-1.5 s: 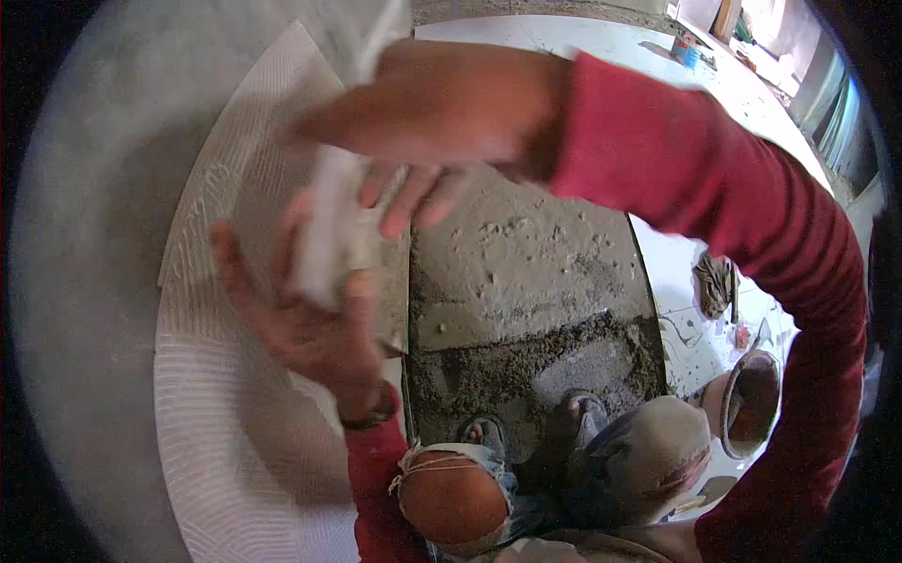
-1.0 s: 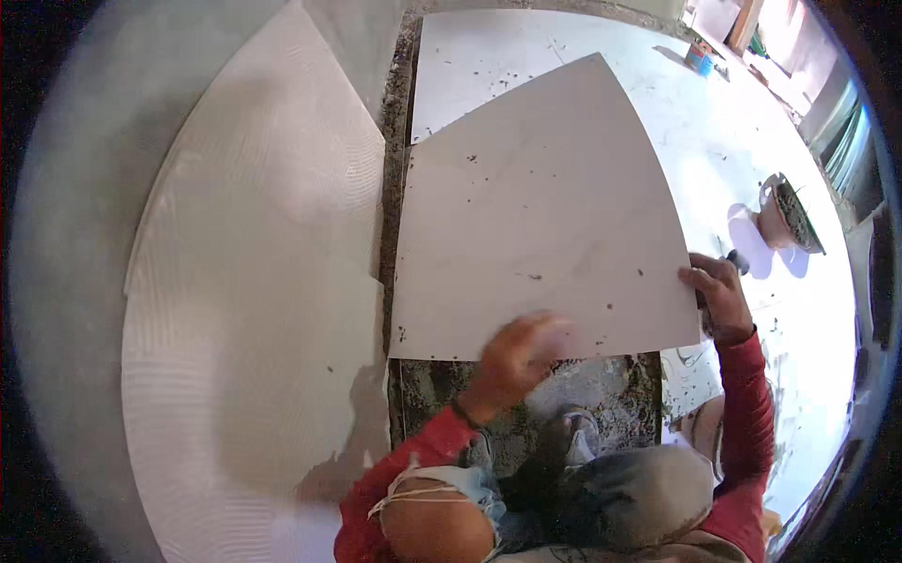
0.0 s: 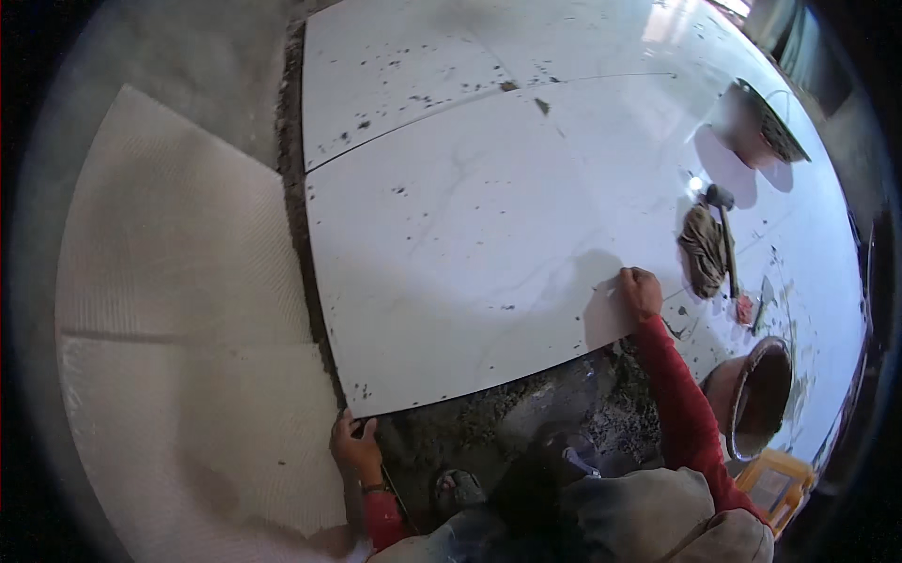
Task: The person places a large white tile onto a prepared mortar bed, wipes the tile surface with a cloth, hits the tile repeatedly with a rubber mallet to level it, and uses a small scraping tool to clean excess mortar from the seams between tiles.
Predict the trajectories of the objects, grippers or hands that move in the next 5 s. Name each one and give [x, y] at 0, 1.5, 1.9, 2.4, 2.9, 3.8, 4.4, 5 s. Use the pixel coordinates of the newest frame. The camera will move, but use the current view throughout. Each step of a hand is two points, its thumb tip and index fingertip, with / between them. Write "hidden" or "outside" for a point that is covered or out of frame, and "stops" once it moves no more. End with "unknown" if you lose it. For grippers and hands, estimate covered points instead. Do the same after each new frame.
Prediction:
large white marble-look tile: [462, 246] [458, 235] [466, 228] [457, 233] [480, 228] stops
dirty brown cloth: [702, 251] [702, 251] [702, 251] [694, 234] [655, 232] [504, 96] [396, 97] [362, 130]
left hand: [371, 422]/[349, 412] [361, 414]/[345, 404] [355, 411]/[338, 403] [353, 413]/[334, 401] [442, 338]/[427, 302] [471, 251]/[444, 212] [466, 245]/[441, 207] [479, 249]/[455, 206]
right hand: [627, 266]/[629, 281] [564, 303]/[574, 292] [566, 297]/[577, 291] [684, 231]/[702, 223] [656, 227]/[668, 220] [493, 101]/[518, 79] [397, 104]/[407, 75] [361, 141]/[368, 120]

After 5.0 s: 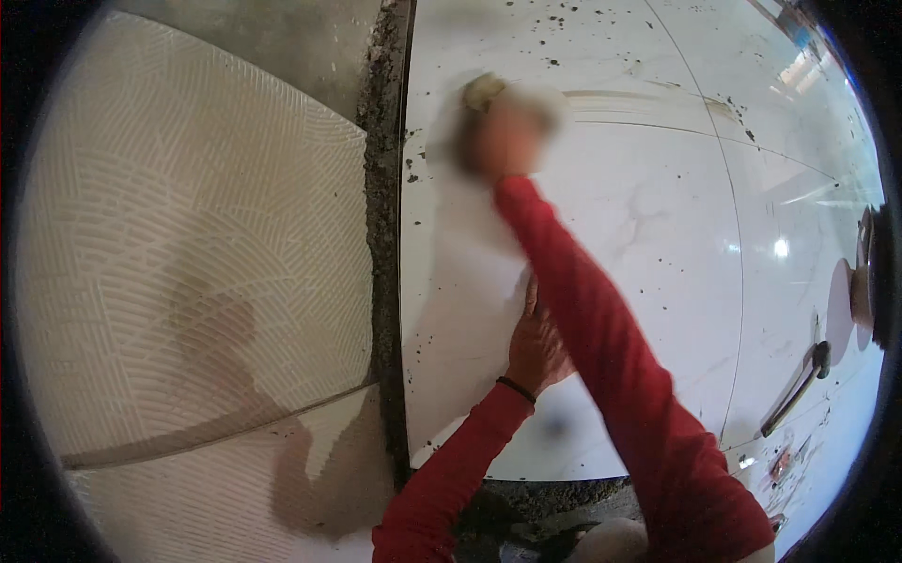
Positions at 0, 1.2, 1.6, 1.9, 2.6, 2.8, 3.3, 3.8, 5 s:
dirty brown cloth: [486, 115] [239, 356] [607, 270] [719, 247] [766, 472] [754, 363] [459, 406] [787, 383] [798, 417]
rubber mallet with wooden handle: [803, 383] [803, 383] [803, 383] [803, 383] [803, 383] [803, 383] [803, 383] [803, 383] [654, 407]
left hand: [600, 339]/[591, 279] [415, 539]/[401, 515] [374, 556]/[353, 530] [459, 514]/[462, 481] [555, 514]/[564, 472] [492, 526]/[495, 486] [395, 544]/[391, 510] [639, 499]/[675, 474] [565, 372]/[565, 333]
right hand: [477, 124]/[494, 98] [169, 333]/[163, 275] [512, 218]/[539, 157] [672, 249]/[679, 231] [773, 483]/[792, 473] [767, 357]/[790, 332] [444, 423]/[436, 404] [796, 381]/[809, 349] [631, 434]/[643, 431]

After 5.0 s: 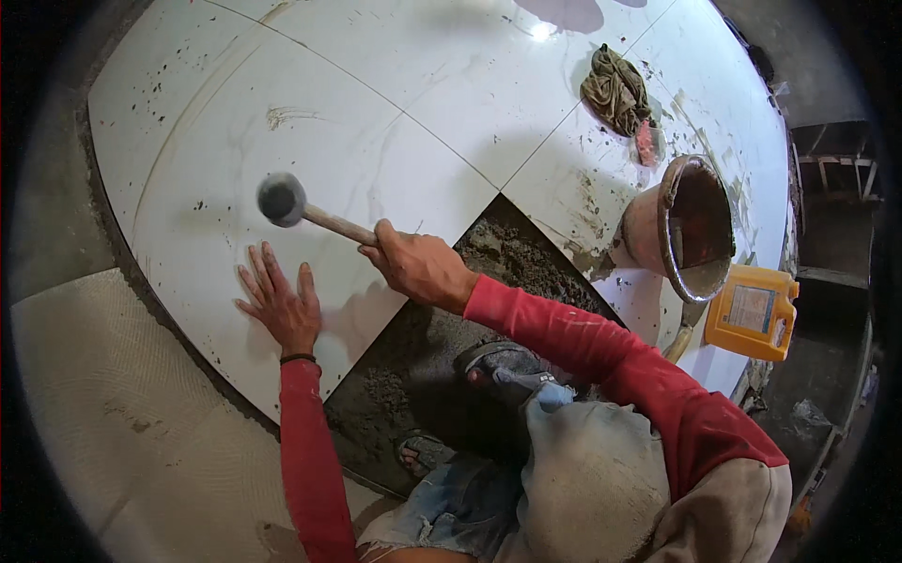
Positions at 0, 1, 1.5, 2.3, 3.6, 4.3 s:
rubber mallet with wooden handle: [321, 218] [299, 135] [297, 121] [201, 150] [168, 174] [234, 113]
left hand: [301, 267]/[264, 244] [302, 259]/[254, 243] [305, 248]/[256, 231] [252, 246]/[202, 250] [253, 259]/[202, 260] [253, 252]/[204, 249]
right hand: [369, 254]/[389, 242] [322, 189]/[342, 180] [307, 184]/[323, 176] [229, 188]/[241, 176] [193, 214]/[210, 202] [261, 159]/[281, 145]

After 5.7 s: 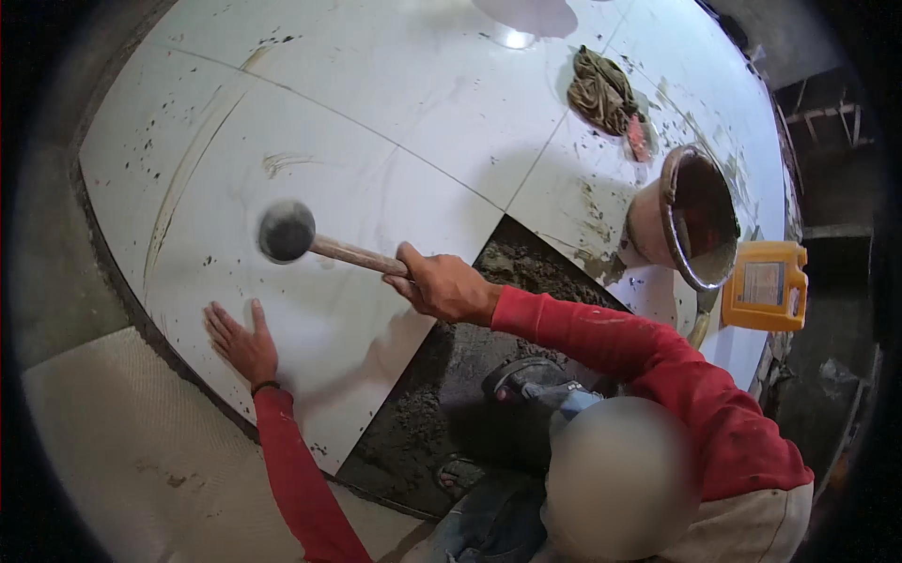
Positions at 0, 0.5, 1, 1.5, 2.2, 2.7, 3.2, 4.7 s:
rubber mallet with wooden handle: [331, 248] [341, 237] [323, 257] [267, 245] [330, 277] [312, 313] [353, 270] [226, 251]
left hand: [253, 305]/[212, 304] [281, 281]/[248, 263] [457, 219]/[458, 176] [470, 215]/[453, 170] [551, 259]/[524, 210] [509, 278]/[476, 226] [339, 380]/[302, 372] [279, 292]/[239, 297]
right hand: [390, 279]/[410, 264] [406, 294]/[425, 278] [411, 325]/[428, 313] [361, 290]/[344, 239] [395, 318]/[390, 288] [404, 356]/[394, 323] [427, 302]/[400, 273] [288, 261]/[254, 238]

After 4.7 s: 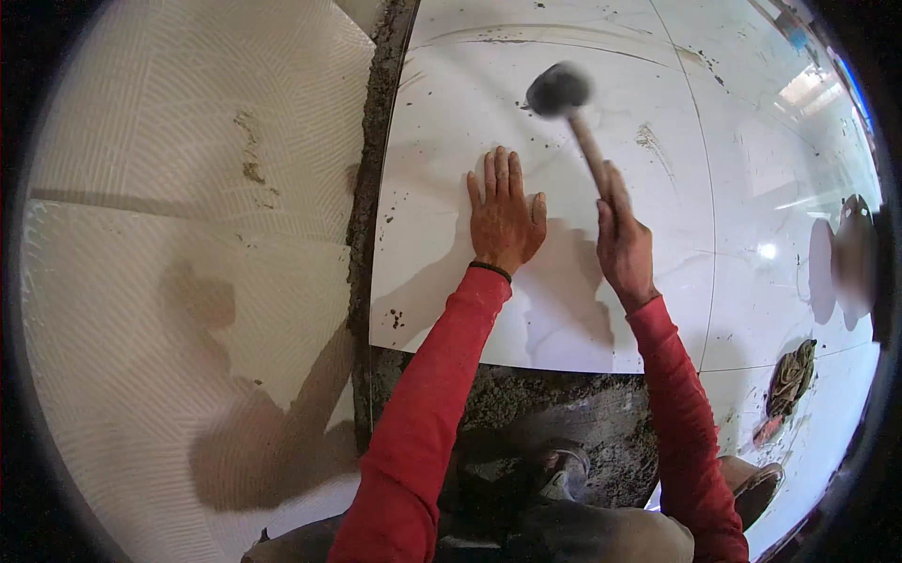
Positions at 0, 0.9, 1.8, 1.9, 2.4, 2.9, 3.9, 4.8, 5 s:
rubber mallet with wooden handle: [579, 129] [552, 69] [512, 26] [505, 50] [460, 30] [486, 54] [572, 395] [470, 401] [546, 445]
right hand: [601, 204]/[615, 161] [579, 132]/[587, 96] [526, 87]/[548, 95] [530, 98]/[553, 107] [489, 90]/[509, 95] [515, 118]/[534, 112] [590, 443]/[592, 440] [539, 432]/[496, 413] [598, 468]/[560, 455]

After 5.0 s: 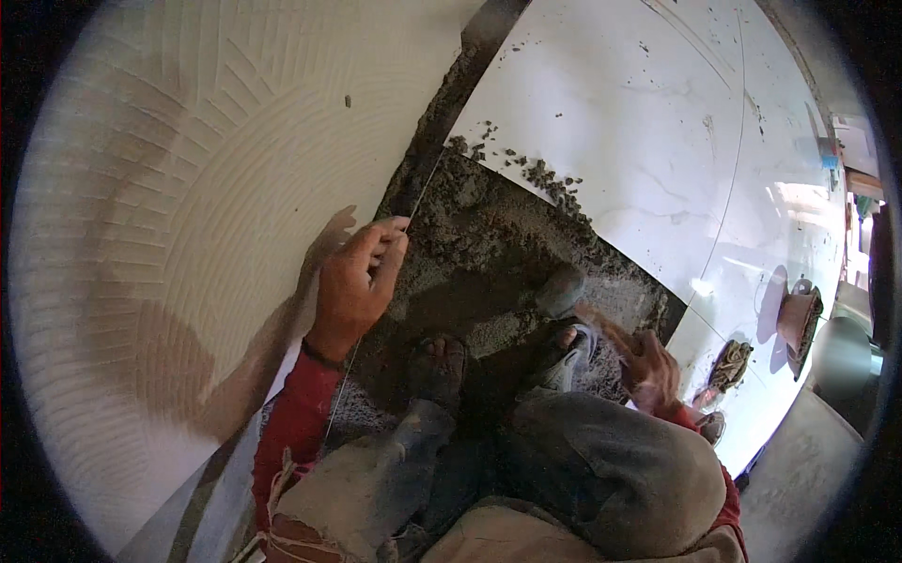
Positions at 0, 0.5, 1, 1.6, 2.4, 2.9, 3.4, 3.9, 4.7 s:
rubber mallet with wooden handle: [586, 312] [521, 247] [479, 231] [435, 393] [454, 265] [431, 324] [512, 278] [631, 302] [472, 335]
left hand: [408, 239]/[407, 219] [432, 149]/[430, 135] [474, 57]/[452, 67] [477, 51]/[456, 61] [478, 55]/[453, 60] [475, 50]/[453, 58] [486, 134]/[465, 93] [525, 225]/[518, 170] [402, 264]/[390, 232]
right hand: [623, 350]/[608, 320] [571, 299]/[561, 250] [527, 273]/[547, 253] [504, 332]/[514, 306] [519, 284]/[537, 260] [508, 316]/[526, 285] [546, 318]/[565, 309] [592, 316]/[596, 310] [461, 328]/[457, 314]

